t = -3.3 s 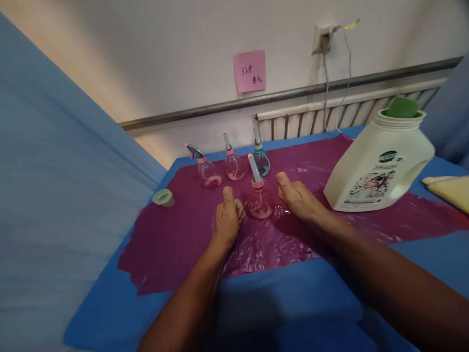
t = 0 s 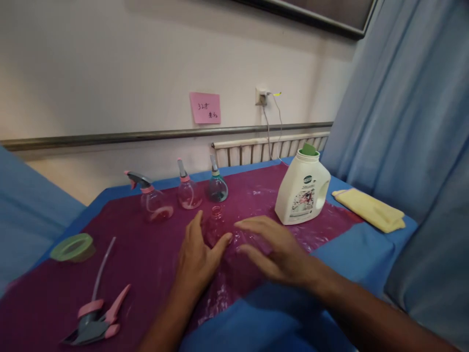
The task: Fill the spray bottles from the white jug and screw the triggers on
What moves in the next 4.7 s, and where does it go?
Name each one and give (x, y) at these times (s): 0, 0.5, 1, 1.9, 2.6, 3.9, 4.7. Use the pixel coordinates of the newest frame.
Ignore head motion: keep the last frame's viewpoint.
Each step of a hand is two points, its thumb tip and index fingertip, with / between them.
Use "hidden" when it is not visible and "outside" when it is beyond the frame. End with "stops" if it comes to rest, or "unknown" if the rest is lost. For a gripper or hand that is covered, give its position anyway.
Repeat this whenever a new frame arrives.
clear pink spray bottle: (218, 227) (224, 231) (222, 229) (221, 230) (223, 231) stops
white jug with green spout: (303, 190) (303, 190) (296, 192) (282, 198) (284, 197) stops
left hand: (226, 234)/(202, 211) (191, 216)/(179, 208) (232, 234)/(212, 215) (231, 241)/(213, 214) (232, 241)/(217, 216) (233, 245)/(220, 218) (232, 245)/(221, 218)
right hand: (245, 252)/(233, 227) (321, 184)/(334, 172) unknown

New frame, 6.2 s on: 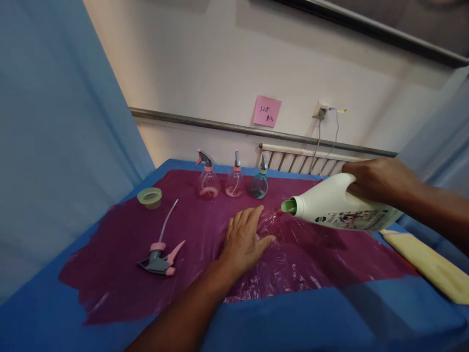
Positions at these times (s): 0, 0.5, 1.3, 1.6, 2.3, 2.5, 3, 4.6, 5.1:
white jug with green spout: (342, 203) (343, 204) (344, 204) (344, 204) (345, 203) (346, 203) (346, 203) hidden (357, 202)
left hand: (268, 237)/(263, 209) (268, 236)/(264, 209) (269, 237)/(264, 209) (269, 237)/(264, 209) (269, 237)/(264, 209) (270, 237)/(264, 209) (269, 237)/(264, 209) (270, 233)/(257, 206) (282, 247)/(260, 209)

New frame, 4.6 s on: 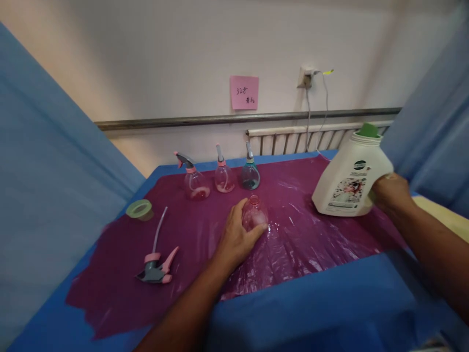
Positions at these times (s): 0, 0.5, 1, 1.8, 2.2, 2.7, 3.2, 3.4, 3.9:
clear pink spray bottle: (254, 215) (261, 220) (265, 224) (260, 221) stops
pink and grey spray trigger: (155, 271) (155, 271) (171, 242) (214, 168) (284, 153) (267, 192) (266, 193) (264, 195) (256, 194)
left hand: (263, 224)/(248, 199) (277, 236)/(251, 202) (269, 238)/(249, 203) unknown

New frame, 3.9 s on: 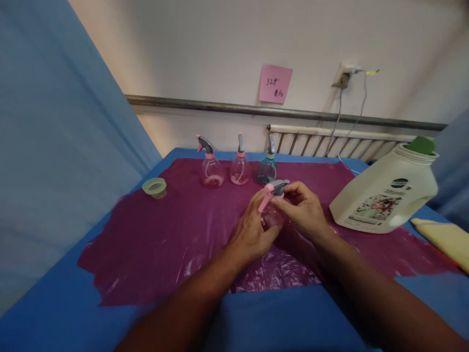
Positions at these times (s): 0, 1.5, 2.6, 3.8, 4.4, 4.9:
clear pink spray bottle: (272, 215) (276, 214) (276, 215) (276, 216) (288, 185) (295, 174)
pink and grey spray trigger: (274, 190) (279, 181) (281, 181) (281, 182) (299, 152) (305, 148)
left hand: (280, 223)/(273, 191) (279, 223)/(273, 185) (277, 224)/(274, 186) (275, 224)/(275, 186) (268, 217)/(265, 191) (268, 220)/(273, 204)
right hand: (271, 200)/(282, 194) (278, 198)/(273, 178) (281, 196)/(280, 172) (275, 199)/(283, 177) (290, 165)/(297, 157) (299, 158)/(303, 152)

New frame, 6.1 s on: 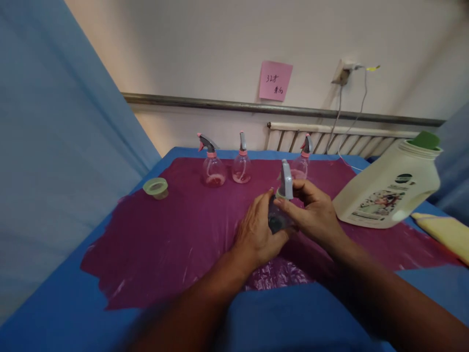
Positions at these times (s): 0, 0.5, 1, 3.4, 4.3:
white jug with green spout: (389, 187) (389, 187) (389, 187) (389, 187) (380, 183)
clear teal spray bottle: (278, 216) (275, 217) (274, 218) (271, 197) (269, 210)
green and grey spray trigger: (286, 182) (279, 186) (281, 195) (168, 251) (168, 251)
left hand: (289, 224)/(274, 190) (286, 224)/(279, 201) (287, 224)/(283, 202) (284, 225)/(270, 193) (277, 222)/(264, 192)
right hand: (276, 200)/(281, 189) (279, 205)/(286, 181) (281, 207)/(294, 169) (274, 232)/(262, 219) (399, 185)/(404, 186)

